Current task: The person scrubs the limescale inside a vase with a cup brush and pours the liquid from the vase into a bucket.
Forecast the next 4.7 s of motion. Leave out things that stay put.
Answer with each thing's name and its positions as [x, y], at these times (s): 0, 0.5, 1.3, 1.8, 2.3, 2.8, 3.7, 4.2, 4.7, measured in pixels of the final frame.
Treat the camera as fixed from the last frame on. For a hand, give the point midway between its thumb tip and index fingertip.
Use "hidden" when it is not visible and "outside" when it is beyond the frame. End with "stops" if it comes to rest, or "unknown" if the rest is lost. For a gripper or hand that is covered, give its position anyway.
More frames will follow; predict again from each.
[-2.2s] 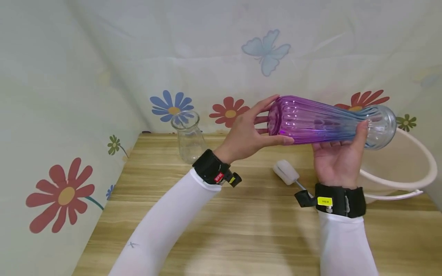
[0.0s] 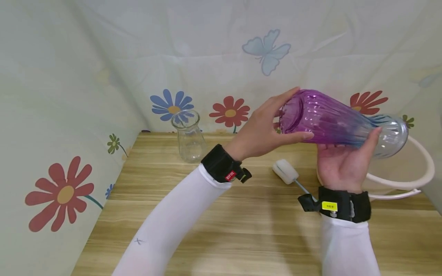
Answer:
purple and blue ribbed glass vase: [341, 125] [309, 125] [240, 144] [217, 164] [195, 179] [162, 169] [145, 156] [142, 155] [142, 160]
left hand: [305, 114] [272, 144] [241, 165] [225, 178] [207, 190] [178, 180] [158, 165] [154, 163] [152, 167]
right hand: [366, 120] [325, 104] [240, 125] [219, 151] [196, 168] [172, 166] [158, 153] [156, 153] [158, 158]

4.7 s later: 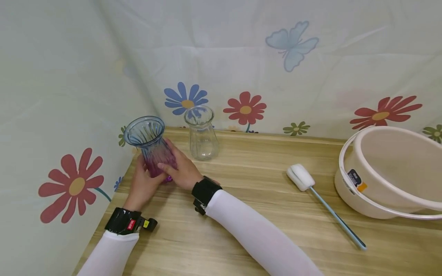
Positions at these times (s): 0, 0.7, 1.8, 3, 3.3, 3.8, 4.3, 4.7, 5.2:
small clear glass vase: [202, 133] [202, 133] [202, 133] [210, 133] [220, 138] [247, 159] [268, 186] [274, 198] [273, 203]
left hand: [162, 160] [167, 180] [204, 135] [215, 130] [226, 132] [254, 154] [274, 181] [280, 191] [279, 194]
right hand: [169, 151] [194, 165] [228, 142] [227, 147] [235, 154] [256, 172] [272, 195] [274, 204] [274, 206]

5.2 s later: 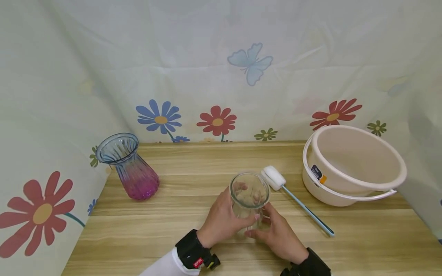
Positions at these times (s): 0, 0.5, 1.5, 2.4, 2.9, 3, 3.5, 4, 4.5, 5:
cup brush with white sponge and blue handle: [296, 199] [296, 199] [296, 199] [294, 194] [292, 184] [291, 180] [285, 170] [285, 166] [296, 167] [304, 178]
left hand: [255, 196] [255, 199] [252, 205] stops
right hand: [252, 209] [252, 211] [309, 216] [310, 203] [307, 184] [306, 177] [306, 157] [313, 150] [343, 163] [392, 182]

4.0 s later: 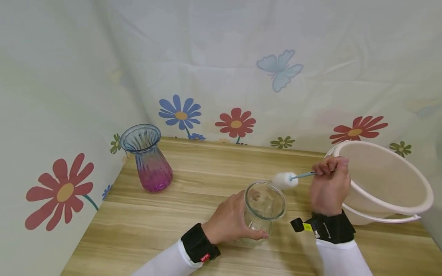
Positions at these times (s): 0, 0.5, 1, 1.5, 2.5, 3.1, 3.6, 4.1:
cup brush with white sponge and blue handle: [306, 175] [323, 177] [336, 190] [302, 203] [266, 206] [264, 206] [269, 206] [272, 206]
right hand: [338, 162] [376, 179] [438, 204] [366, 203] [289, 185] [274, 185] [278, 180] [282, 178]

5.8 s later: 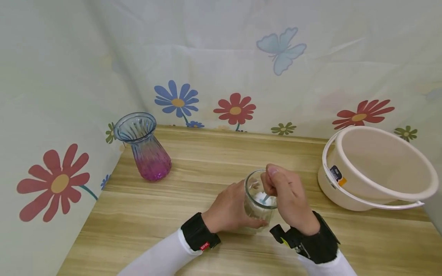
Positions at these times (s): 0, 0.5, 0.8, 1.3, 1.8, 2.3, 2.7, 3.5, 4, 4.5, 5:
cup brush with white sponge and blue handle: [267, 196] [269, 194] [274, 190] [270, 190] [262, 188] [265, 188] [280, 188] [261, 194] [262, 196] [277, 189] [269, 193]
right hand: [275, 179] [283, 175] [304, 175] [300, 173] [277, 167] [283, 168] [315, 172] [269, 177] [278, 175] [313, 169] [293, 172]

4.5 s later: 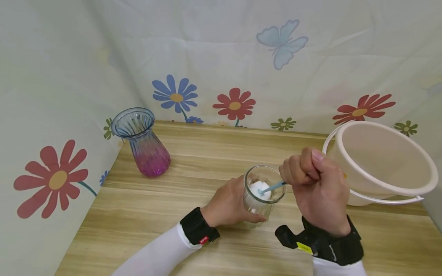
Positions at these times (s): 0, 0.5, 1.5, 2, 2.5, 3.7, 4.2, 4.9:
cup brush with white sponge and blue handle: [277, 186] [269, 190] [262, 192] [275, 183] [267, 192] [273, 189] [274, 185] [271, 195]
right hand: [313, 165] [293, 168] [275, 168] [303, 159] [278, 168] [292, 164] [292, 163] [283, 171]

